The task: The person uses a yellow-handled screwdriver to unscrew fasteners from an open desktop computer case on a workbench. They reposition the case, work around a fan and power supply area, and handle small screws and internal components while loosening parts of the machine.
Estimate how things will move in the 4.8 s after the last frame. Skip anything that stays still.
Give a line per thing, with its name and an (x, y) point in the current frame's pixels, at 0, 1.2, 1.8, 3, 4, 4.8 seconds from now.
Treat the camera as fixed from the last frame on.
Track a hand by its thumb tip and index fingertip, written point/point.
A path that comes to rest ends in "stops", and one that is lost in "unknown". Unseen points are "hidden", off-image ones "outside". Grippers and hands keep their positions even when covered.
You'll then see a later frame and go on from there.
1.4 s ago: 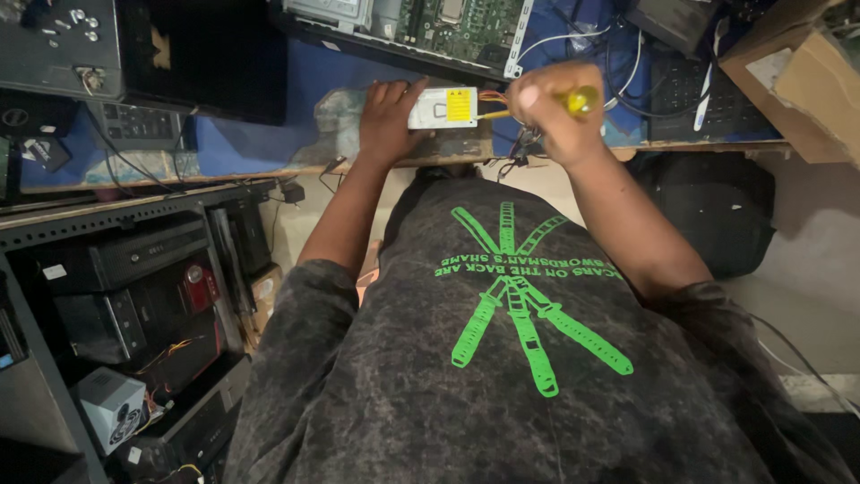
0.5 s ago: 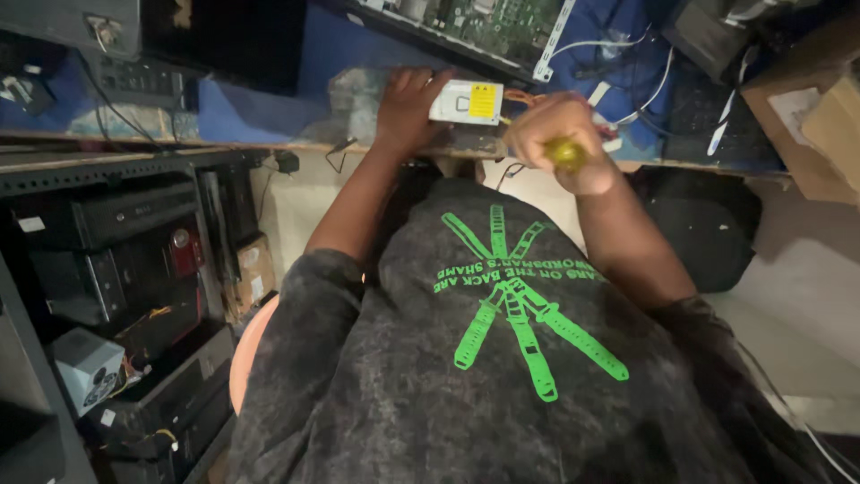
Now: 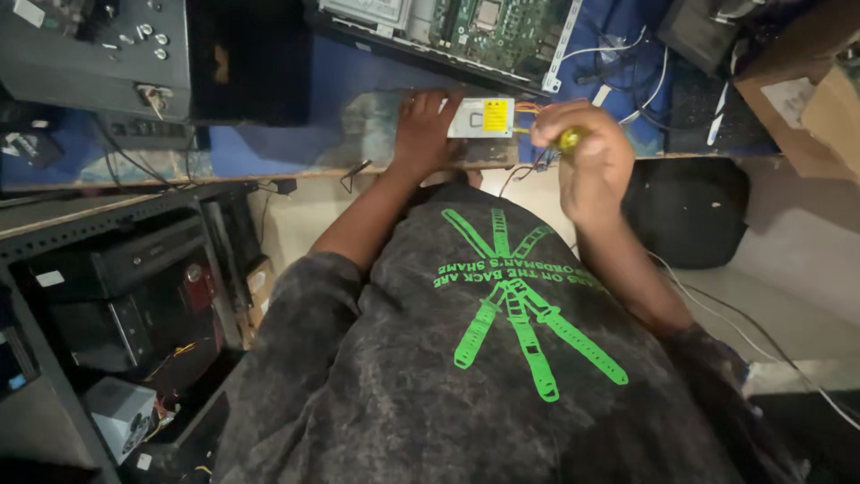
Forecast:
yellow-handled screwdriver: (554, 136) (560, 153) (561, 148) (555, 140) (558, 152) (553, 140)
left hand: (463, 145)/(464, 88) (456, 141)/(464, 82) (451, 138)/(461, 79) (453, 141)/(459, 79) (499, 144)/(501, 87) (497, 140)/(501, 88)
right hand: (598, 149)/(555, 141) (641, 162)/(597, 160) (646, 154)/(604, 147) (617, 150)/(615, 133) (630, 180)/(584, 143) (626, 159)/(579, 133)

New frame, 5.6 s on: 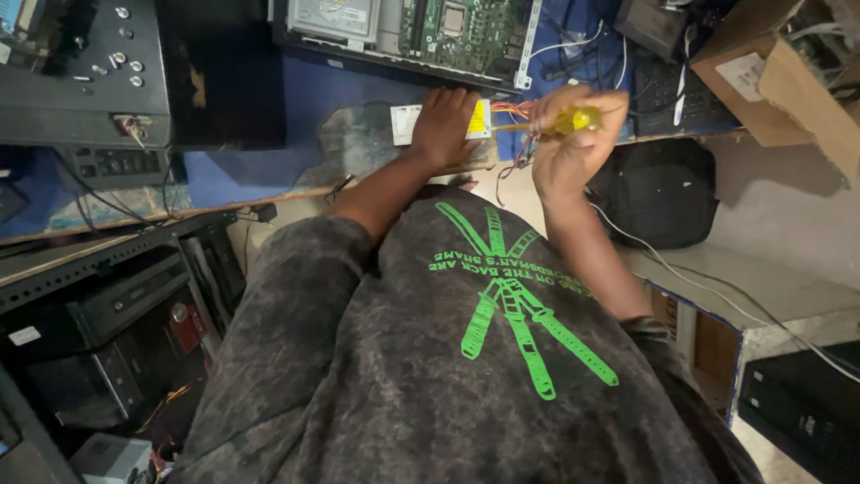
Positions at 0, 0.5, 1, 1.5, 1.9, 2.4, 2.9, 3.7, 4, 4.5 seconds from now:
yellow-handled screwdriver: (548, 124) (550, 117) (556, 126) (573, 123) (617, 147) (614, 153) (580, 144) (513, 138) stops
left hand: (482, 142)/(481, 92) (482, 141)/(480, 89) (485, 140)/(482, 89) (486, 139)/(477, 87) (479, 146)/(479, 122) (472, 148)/(466, 96) (464, 143)/(469, 99) (474, 141)/(474, 98) stops
right hand: (593, 143)/(578, 106) (595, 133)/(572, 107) (641, 100)/(570, 137) (672, 87)/(599, 130) (723, 126)/(642, 159) (706, 132)/(635, 167) (628, 146)/(588, 147) (478, 146)/(467, 131) (476, 141)/(471, 121) (469, 144)/(470, 121)

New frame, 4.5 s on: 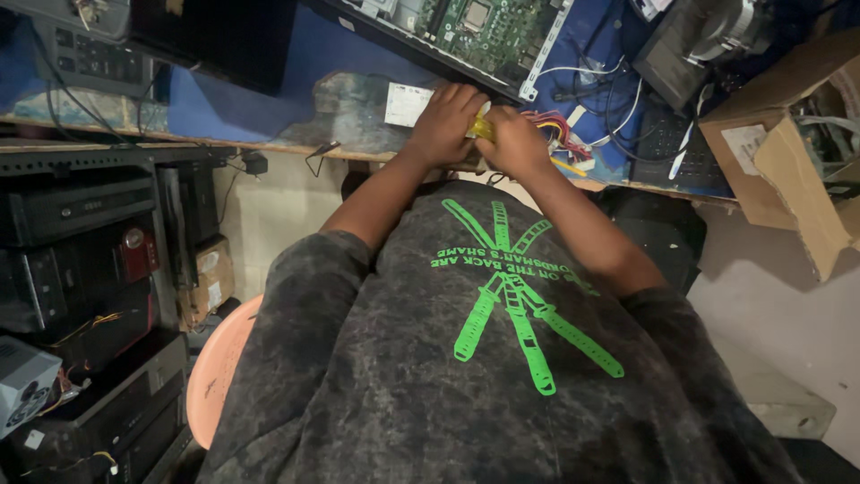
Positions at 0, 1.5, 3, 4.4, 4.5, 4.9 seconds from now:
yellow-handled screwdriver: (521, 145) (521, 148) (558, 181) (410, 119) (398, 116) (376, 103)
left hand: (483, 134)/(493, 92) (478, 161)/(482, 140) (81, 73)/(88, 74) (392, 129)/(402, 76) stops
right hand: (475, 141)/(482, 117) (490, 151)/(492, 152) (585, 181)/(575, 192) (405, 133)/(440, 155) (393, 141)/(432, 153) (425, 112)/(407, 111)

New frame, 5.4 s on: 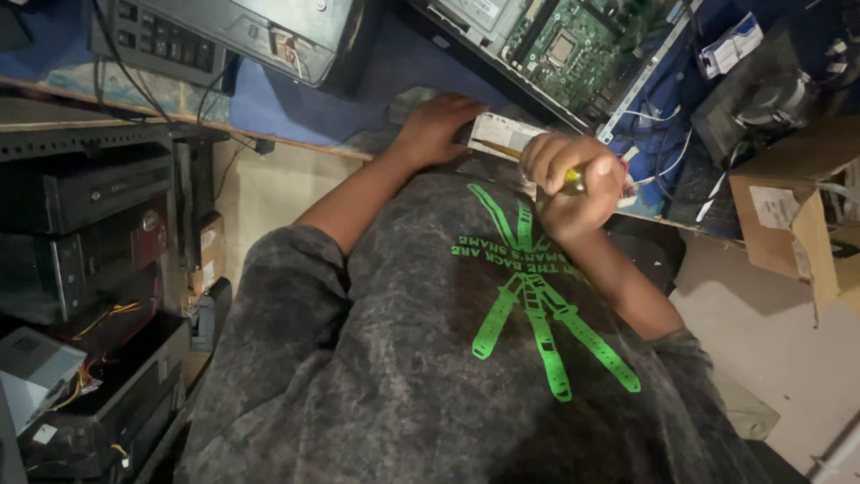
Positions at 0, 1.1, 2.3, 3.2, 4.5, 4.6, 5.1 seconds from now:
yellow-handled screwdriver: (537, 163) (542, 144) (521, 137) (535, 163) stops
right hand: (608, 163)/(555, 182) (654, 133)/(587, 130) (598, 163)/(581, 126) (568, 182)/(556, 144) (603, 158)/(534, 162) (600, 172)/(534, 156) (594, 184)/(543, 144)

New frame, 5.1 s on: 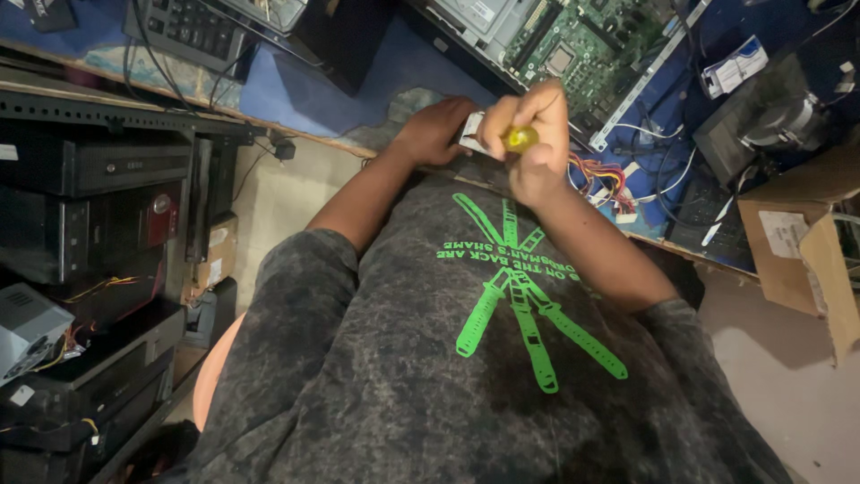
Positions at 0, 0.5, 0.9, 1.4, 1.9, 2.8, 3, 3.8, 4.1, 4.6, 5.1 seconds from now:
yellow-handled screwdriver: (503, 137) (505, 141) (506, 138) (517, 140) (528, 145) (550, 167) (554, 161) (552, 162) (551, 163) stops
left hand: (475, 154)/(486, 104) (477, 154)/(487, 103) (476, 156)/(484, 104) (476, 155)/(487, 103) (476, 154)/(487, 102) (475, 154)/(487, 103) (473, 153)/(489, 99) (461, 144)/(461, 140) (470, 142)/(473, 132) (470, 144)/(462, 140) (461, 161)/(478, 102)
right hand: (556, 152)/(514, 119) (531, 165)/(512, 125) (556, 154)/(508, 121) (593, 131)/(522, 156) (614, 134)/(540, 163) (488, 167)/(502, 110) (491, 160)/(501, 110) (492, 163)/(499, 115) (486, 162)/(500, 114) (476, 161)/(493, 107) (478, 158)/(491, 108)

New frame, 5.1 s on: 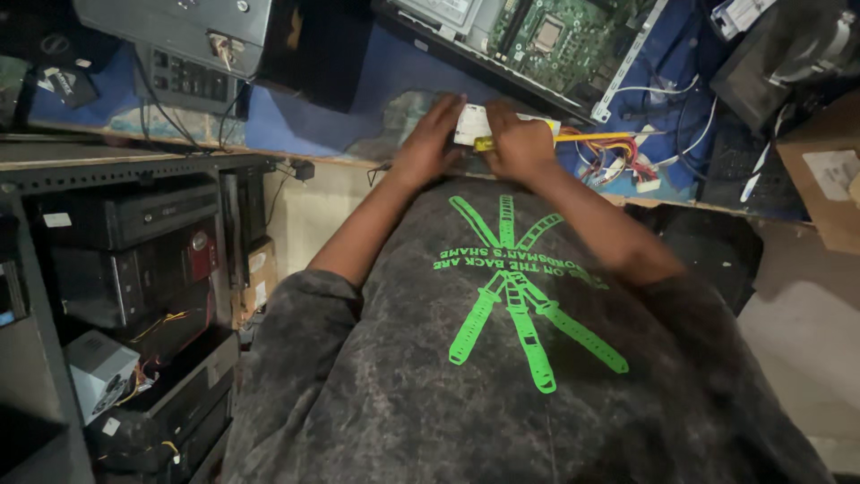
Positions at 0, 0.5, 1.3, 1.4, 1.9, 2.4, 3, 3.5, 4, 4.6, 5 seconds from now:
yellow-handled screwdriver: (548, 138) (548, 139) (544, 136) (543, 136) (535, 123) (561, 114) (547, 106) (546, 105) (518, 66) (506, 55) (484, 89)
left hand: (462, 154)/(467, 92) (455, 135)/(474, 93) (457, 142)/(461, 131) (456, 145)/(459, 135) (455, 148)/(457, 126) (461, 145)/(464, 114) (466, 141)/(470, 123) (465, 142)/(469, 121) (472, 145)/(473, 83) (471, 146)/(474, 91) (470, 148)/(474, 92)
right hand: (478, 148)/(482, 96) (471, 151)/(481, 99) (466, 147)/(475, 96) (466, 148)/(477, 100) (490, 115)/(503, 105) (581, 85)/(593, 114) (564, 73)/(579, 99) (562, 70)/(574, 97) (600, 0)/(546, 68) outside/(523, 41) (564, 13)/(521, 103)

